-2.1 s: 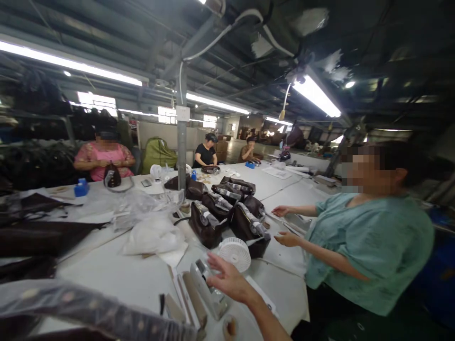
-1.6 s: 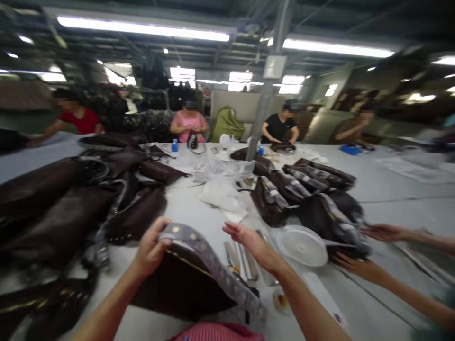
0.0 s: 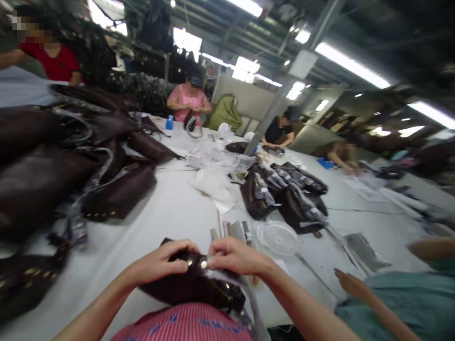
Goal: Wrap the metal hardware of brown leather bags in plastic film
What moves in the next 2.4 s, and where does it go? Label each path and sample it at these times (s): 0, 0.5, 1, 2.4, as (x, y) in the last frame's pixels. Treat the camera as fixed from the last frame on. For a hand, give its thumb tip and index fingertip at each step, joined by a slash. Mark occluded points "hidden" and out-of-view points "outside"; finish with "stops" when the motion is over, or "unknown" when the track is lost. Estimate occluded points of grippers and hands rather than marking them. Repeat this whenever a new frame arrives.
brown leather bag with studded strap: (193, 282) (200, 270) (162, 257) (162, 254)
left hand: (191, 268)/(200, 257) (186, 256)/(191, 243) (183, 266)/(188, 266) (166, 225)/(166, 225)
right hand: (204, 267)/(214, 267) (184, 254)/(193, 249) (207, 234)/(195, 243) (165, 249)/(161, 242)

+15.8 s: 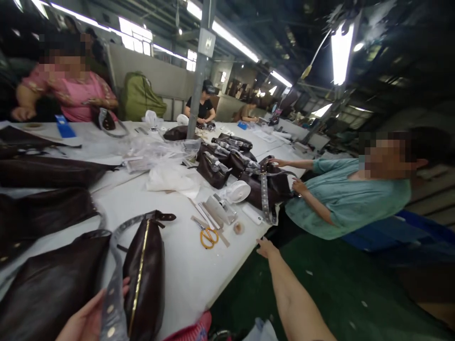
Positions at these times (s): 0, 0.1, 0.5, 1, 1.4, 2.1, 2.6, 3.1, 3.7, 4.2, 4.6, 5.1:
brown leather bag with studded strap: (144, 277) (139, 285) (124, 300) (131, 293) (133, 273) (135, 276) (116, 288) (130, 310) (138, 299) (138, 297) (141, 289) (151, 276)
left hand: (108, 287)/(122, 280) (111, 290)/(118, 279) (140, 295)/(145, 274) outside/(153, 331) (148, 325)/(158, 318) (128, 326)/(139, 285) (150, 332)/(151, 335) outside (147, 236)/(143, 223) (164, 212)/(157, 219) (162, 212)/(155, 220) (169, 210)/(164, 215)

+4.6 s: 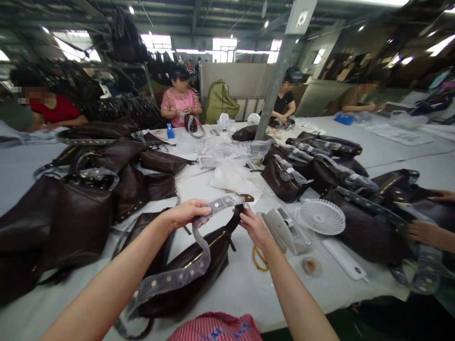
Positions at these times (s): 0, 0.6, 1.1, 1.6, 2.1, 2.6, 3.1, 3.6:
brown leather bag with studded strap: (188, 273) (197, 268) (208, 259) (215, 248) (212, 259) (203, 267) (213, 264) (230, 250)
left hand: (215, 212)/(209, 216) (223, 212)/(217, 215) (242, 208)/(239, 205) (238, 216)/(239, 206) (237, 222)/(233, 212) (222, 231)/(221, 223) (248, 219)/(241, 210) (248, 236)/(242, 235)
right hand: (240, 213)/(238, 208) (242, 200)/(239, 201) (243, 195)/(242, 199) (236, 206)/(231, 205) (241, 211)/(235, 210) (267, 204)/(266, 207) (242, 208)/(242, 210) (264, 208)/(264, 220)

